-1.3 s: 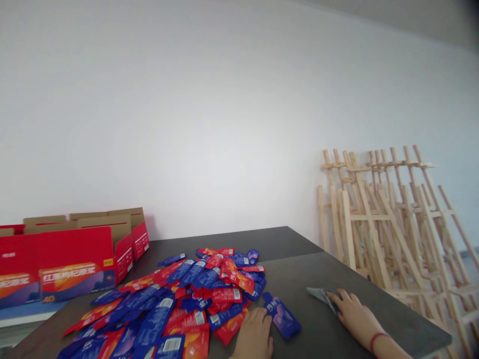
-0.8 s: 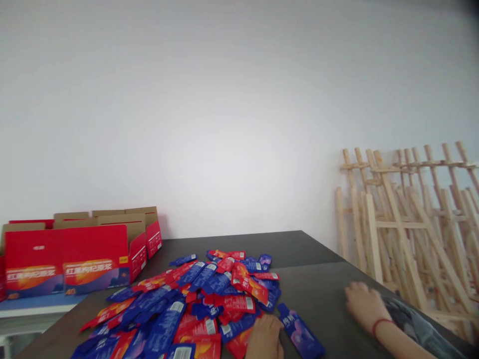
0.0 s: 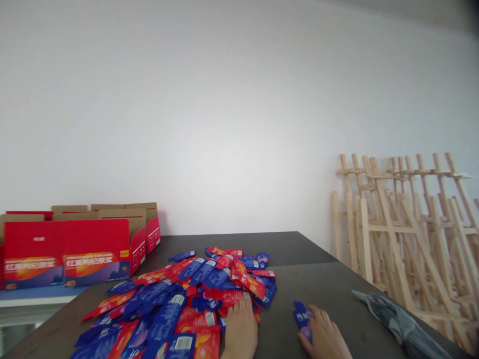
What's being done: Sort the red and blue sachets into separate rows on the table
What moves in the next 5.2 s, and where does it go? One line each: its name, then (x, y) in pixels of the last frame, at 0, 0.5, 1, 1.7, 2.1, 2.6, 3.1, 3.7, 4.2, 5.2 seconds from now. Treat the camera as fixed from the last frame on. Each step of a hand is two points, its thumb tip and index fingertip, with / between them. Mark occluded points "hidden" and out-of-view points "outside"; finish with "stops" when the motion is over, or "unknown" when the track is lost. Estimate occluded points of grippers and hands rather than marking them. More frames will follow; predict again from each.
blue sachet: (305, 325) (302, 321) (302, 325) (313, 330) (313, 330) (308, 334) (303, 322) (304, 301) (306, 289) (300, 286)
blue sachet: hidden hidden (265, 306) (286, 333) (289, 343) (294, 351) (292, 346) (297, 316) (291, 281) (293, 284)
left hand: (248, 319)/(248, 302) (238, 315)/(245, 305) (258, 304)/(259, 309) (279, 330)/(282, 330) (285, 341)/(286, 320) outside/(287, 321) outside/(286, 323) (306, 325)/(288, 301) (314, 301)/(298, 282) (289, 294)/(287, 279)
right hand: (302, 334)/(303, 318) (299, 334)/(296, 313) (300, 332)/(298, 312) (293, 342)/(288, 312) (290, 354)/(274, 327) (316, 351)/(307, 328) (309, 323)/(301, 303) (308, 299)/(300, 290) (311, 287)/(300, 281) (303, 291)/(301, 280)

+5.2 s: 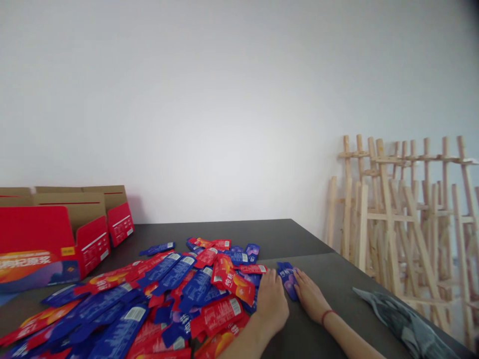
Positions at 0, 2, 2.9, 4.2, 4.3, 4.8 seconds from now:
blue sachet: (293, 280) (301, 281) (295, 277) (334, 315) stops
blue sachet: (286, 282) (292, 284) (286, 278) (323, 322) stops
red sachet: (237, 284) outside outside (279, 344) (279, 342) (277, 336)
left hand: (281, 295)/(279, 275) (288, 352)/(290, 319) outside/(303, 332) (276, 301)/(264, 311) (273, 297)/(262, 307) (264, 289)/(257, 301)
right hand: (295, 286)/(293, 273) outside/(284, 345) (282, 285)/(284, 272) (278, 327)/(285, 344) (279, 325)/(284, 342) (276, 317)/(281, 332)

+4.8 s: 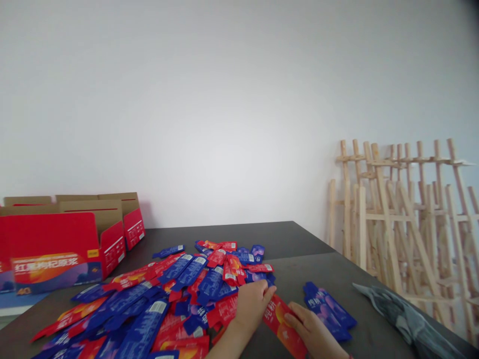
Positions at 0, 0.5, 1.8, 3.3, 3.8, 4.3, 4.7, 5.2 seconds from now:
red sachet: (284, 325) (301, 268) stops
red sachet: (260, 268) (260, 268) (288, 332) (285, 314) (300, 266) (297, 268) stops
red sachet: (236, 269) (236, 269) (236, 269) (236, 269) (236, 269) (236, 269) (244, 267) (269, 287)
left hand: (271, 285)/(265, 296) (262, 292)/(263, 292) (276, 312)/(281, 307) (268, 289)/(273, 284) (271, 307)/(279, 289) (277, 315)/(283, 295) (278, 316)/(287, 299) (262, 286)/(268, 278)
right hand: (283, 309)/(287, 323) (300, 264)/(301, 268) (289, 328)/(280, 321) (283, 321)/(281, 314) (299, 260)/(300, 265) unknown

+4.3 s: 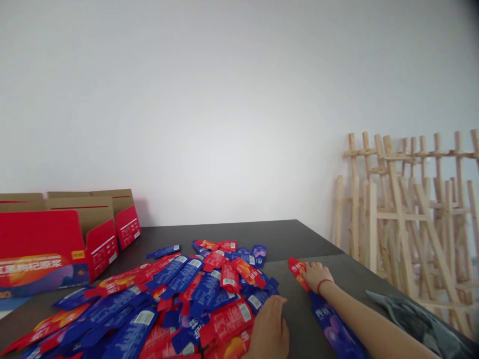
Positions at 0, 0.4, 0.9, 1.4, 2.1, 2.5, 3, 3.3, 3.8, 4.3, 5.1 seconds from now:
red sachet: (249, 273) (243, 271) (272, 296) (288, 331) (272, 341) (276, 349) (276, 333) (284, 304) (293, 273) stops
red sachet: (230, 278) (230, 278) (230, 278) (230, 278) (230, 278) (230, 278) (230, 278) (230, 278) (230, 278) (230, 279) outside
left hand: (280, 327)/(288, 304) (281, 329)/(292, 308) (263, 294)/(270, 286) (282, 319)/(290, 330) (264, 344)/(268, 347) outside/(282, 330) outside/(270, 315) outside/(274, 311) outside/(274, 313) outside/(279, 319) (276, 341)/(276, 321)

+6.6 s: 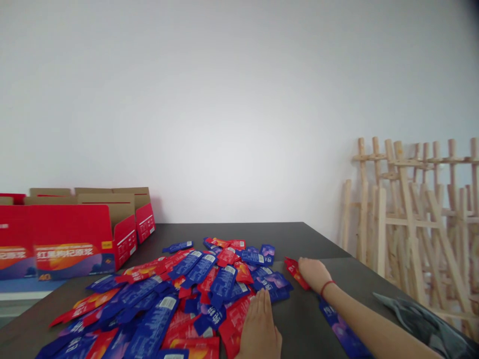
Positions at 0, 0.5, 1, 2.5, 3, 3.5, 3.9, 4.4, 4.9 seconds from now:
blue sachet: (358, 318) (358, 318) (358, 318) (358, 318) (358, 318) (358, 318) (358, 318) (351, 308) (350, 308)
blue sachet: (343, 331) (343, 331) (343, 331) (343, 331) (343, 331) (343, 331) (343, 331) (351, 312) (352, 315)
blue sachet: (269, 289) (269, 289) (270, 293) (270, 310) (282, 320) (314, 317) (334, 316) (334, 313) (340, 317)
left hand: (272, 333)/(267, 293) (271, 331)/(268, 296) (272, 327)/(269, 303) (274, 292)/(277, 300) (264, 283)/(258, 302) (260, 283)/(264, 293) (309, 329)/(315, 324) (359, 348)/(347, 318) (345, 337)/(335, 322)
right hand: (303, 265)/(301, 268) (282, 284)/(269, 274) (276, 306)/(273, 289) (271, 324)/(264, 300) (279, 324)/(280, 332) unknown

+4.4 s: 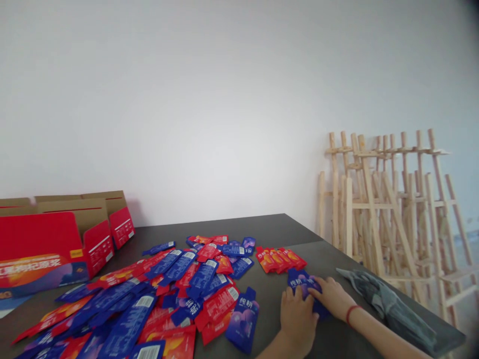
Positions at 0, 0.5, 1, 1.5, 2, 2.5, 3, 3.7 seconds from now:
blue sachet: (314, 284) (315, 284) (326, 293) stops
blue sachet: (243, 321) (243, 321) (256, 318) (253, 317) (254, 310) (249, 302) (285, 294) hidden
left hand: (320, 316)/(313, 293) (309, 309)/(303, 298) (263, 343)/(259, 309) (255, 328)/(250, 292) (257, 319)/(250, 287) (245, 298)/(245, 284) (228, 298)/(235, 292) (228, 306)/(233, 288)
right hand: (311, 288)/(311, 277) (315, 284)/(316, 278) (292, 305)/(280, 291) (255, 325)/(252, 290) (259, 318)/(256, 280) (255, 321)/(252, 311) (293, 302)/(292, 306) unknown

